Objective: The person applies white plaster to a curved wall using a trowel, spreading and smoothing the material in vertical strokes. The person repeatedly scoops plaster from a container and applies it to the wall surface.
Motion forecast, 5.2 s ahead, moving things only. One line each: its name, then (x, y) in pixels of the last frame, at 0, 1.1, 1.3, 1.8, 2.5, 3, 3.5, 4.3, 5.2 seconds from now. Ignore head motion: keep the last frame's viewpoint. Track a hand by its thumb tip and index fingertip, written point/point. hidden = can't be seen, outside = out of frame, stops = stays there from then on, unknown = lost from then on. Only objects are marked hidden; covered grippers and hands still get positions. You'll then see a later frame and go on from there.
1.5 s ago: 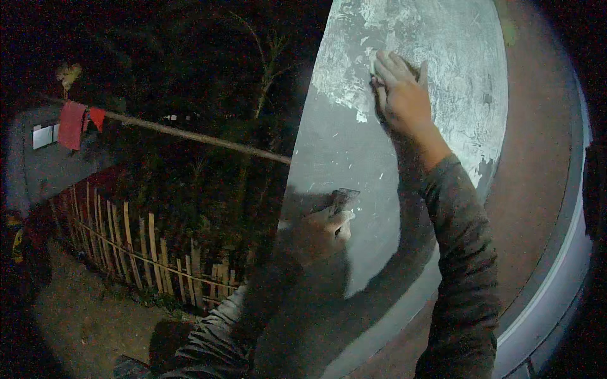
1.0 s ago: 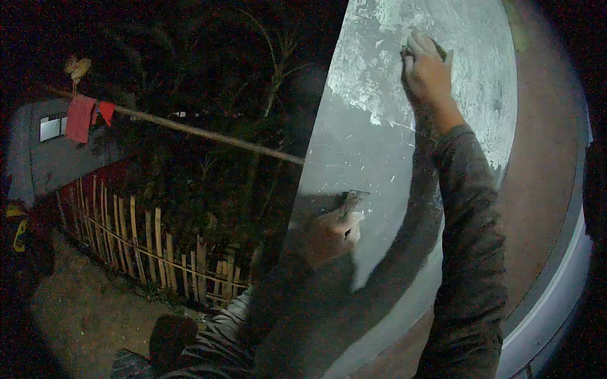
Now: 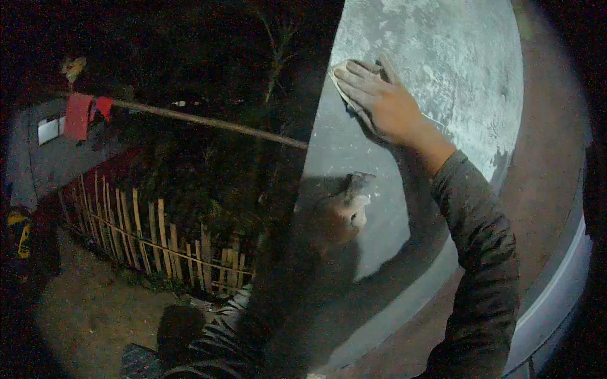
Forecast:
metal putty knife: (355, 188) (345, 186) (314, 210) (256, 332) outside outside outside outside (395, 293)
folded piece of sandpaper: (349, 80) (426, 138) (396, 249) hidden hidden hidden outside outside (338, 309)
left hand: (360, 211)/(366, 199) (355, 208)/(359, 195) (324, 228)/(328, 218) (264, 339)/(259, 338) outside outside outside outside (339, 322)/(336, 297)
right hand: (365, 94)/(352, 70) (412, 158)/(416, 131) (387, 263)/(384, 252) (321, 378)/(319, 376) outside outside outside outside (395, 318)/(390, 314)

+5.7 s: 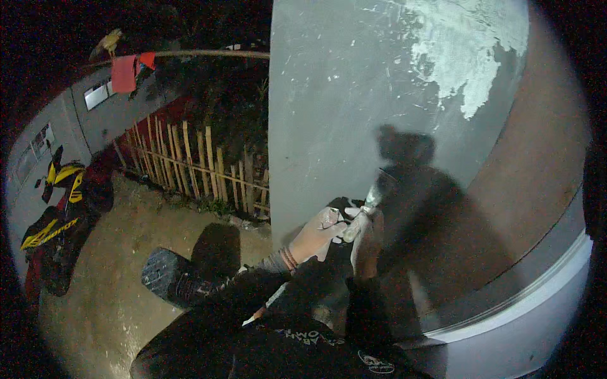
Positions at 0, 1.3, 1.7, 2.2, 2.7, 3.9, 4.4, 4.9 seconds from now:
metal putty knife: (372, 201) (280, 181) (283, 184) (280, 186) (278, 186) (306, 169) (308, 173) (329, 159)
folded piece of sandpaper: (336, 224) (267, 212) (271, 213) hidden hidden (287, 199) (292, 206) (306, 200)
left hand: (343, 224)/(337, 224) (273, 208)/(274, 214) (277, 214)/(282, 214) (279, 234)/(278, 228) (285, 217)/(286, 210) (290, 206)/(285, 207) (299, 204)/(298, 203) (316, 200)/(316, 182)
right hand: (359, 216)/(354, 209) (284, 175)/(277, 180) (285, 179)/(280, 186) (284, 182)/(281, 184) (282, 179)/(285, 172) (296, 191)/(302, 175) (302, 175)/(308, 168) (329, 158)/(319, 168)

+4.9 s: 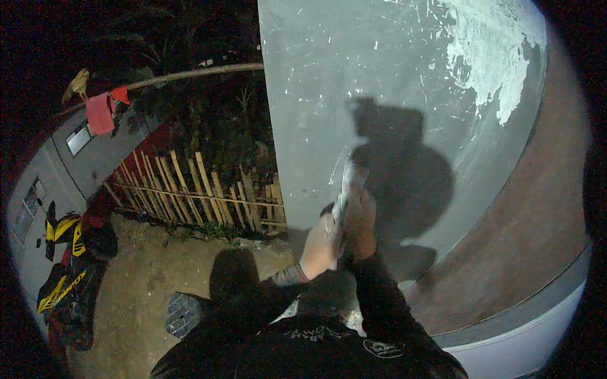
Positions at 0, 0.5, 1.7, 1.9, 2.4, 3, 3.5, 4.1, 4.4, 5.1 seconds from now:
metal putty knife: (351, 182) (349, 168) (365, 83) (359, 43) (356, 129) (361, 60) (362, 71) (360, 30) (358, 30) (365, 287)
folded piece of sandpaper: (334, 232) (333, 225) (346, 162) (344, 134) (340, 202) (346, 153) (345, 157) (348, 116) (343, 121) hidden
left hand: (344, 230)/(341, 210) (340, 214)/(337, 208) (346, 130)/(354, 128) (350, 92)/(356, 98) (358, 174)/(356, 161) (356, 122)/(351, 117) (362, 135)/(356, 116) (356, 57)/(365, 75) (360, 65)/(361, 80) (314, 273)/(313, 266)
right hand: (352, 181)/(341, 194) (340, 189)/(341, 182) (346, 98)/(349, 99) (353, 47)/(355, 58) (351, 127)/(350, 133) (351, 92)/(352, 90) (353, 93)/(353, 90) (346, 26)/(347, 35) (346, 25)/(351, 29) (369, 261)/(363, 264)

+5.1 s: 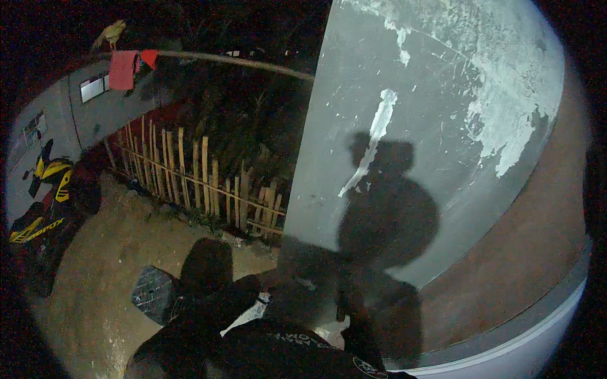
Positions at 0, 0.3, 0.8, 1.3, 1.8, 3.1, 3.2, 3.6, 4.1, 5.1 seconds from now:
metal putty knife: (341, 301) (334, 302) (343, 302) (359, 259) (362, 215) (359, 214) (358, 216) (355, 219) (347, 214) (378, 187)
left hand: (294, 279)/(293, 273) (294, 265)/(292, 260) (309, 245)/(305, 226) (340, 160)/(361, 148) (346, 138)/(365, 133) unknown
right hand: (350, 278)/(343, 280) (337, 288)/(335, 287) (345, 286)/(341, 282) (353, 270)/(363, 258) (353, 231)/(371, 218) (350, 227)/(365, 217) (348, 229)/(364, 219) (343, 231)/(360, 224) (338, 222)/(355, 215) (358, 204)/(378, 190)

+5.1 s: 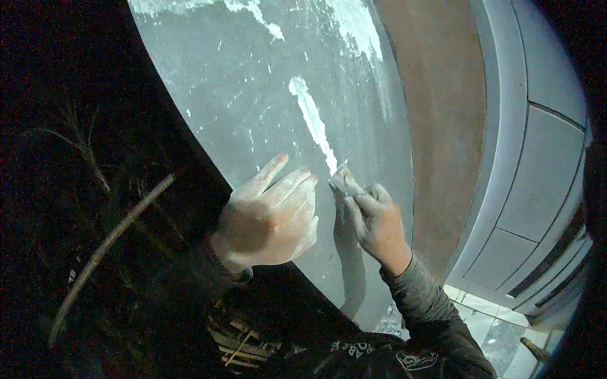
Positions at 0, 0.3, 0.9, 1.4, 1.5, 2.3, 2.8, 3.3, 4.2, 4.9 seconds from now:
metal putty knife: (343, 184) (334, 162) (332, 175) (317, 123) (304, 88) (312, 95) (316, 90) (312, 60) (304, 12) outside
left hand: (309, 217)/(308, 201) (304, 224)/(308, 202) (308, 224)/(305, 207) (308, 220)/(304, 206) (308, 221)/(305, 206) (315, 221)/(310, 215) (318, 223)/(310, 220) (326, 221)/(318, 217) (334, 226)/(325, 218) (344, 232)/(335, 222)
right hand: (352, 214)/(349, 185) (347, 195)/(342, 163) (342, 187)/(337, 161) (329, 145)/(323, 125) (324, 124)/(315, 96) (333, 117)/(324, 92) (343, 115)/(327, 89) (331, 69)/(319, 45) (322, 25)/(311, 9) (319, 19)/outside

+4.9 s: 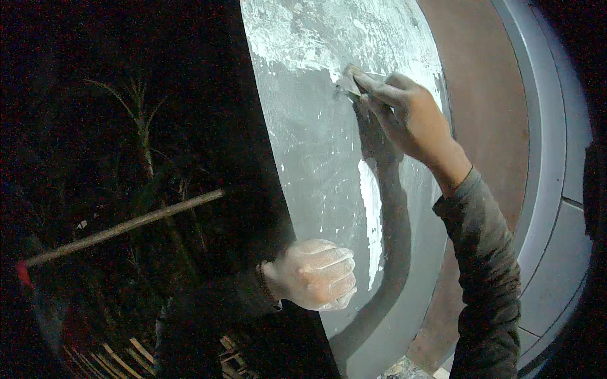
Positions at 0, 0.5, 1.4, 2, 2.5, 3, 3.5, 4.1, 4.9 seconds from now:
metal putty knife: (352, 82) (353, 84) (401, 202) (378, 286) (380, 278) (382, 282) (386, 279) (389, 283) (406, 255)
left hand: (348, 288)/(344, 279) (352, 290)/(342, 280) (357, 278)/(349, 269) (331, 289)/(322, 280) (334, 284)/(321, 272) (346, 284)/(325, 274) (348, 279)/(327, 274) (350, 284)/(325, 280) (344, 290)/(323, 285)
right hand: (376, 110)/(364, 86) (373, 96)/(358, 75) (406, 222)/(404, 200) (383, 293)/(387, 268) (386, 292)/(391, 268) (385, 304)/(391, 281) (388, 294)/(393, 270) (391, 294)/(396, 268) (409, 280)/(415, 256)

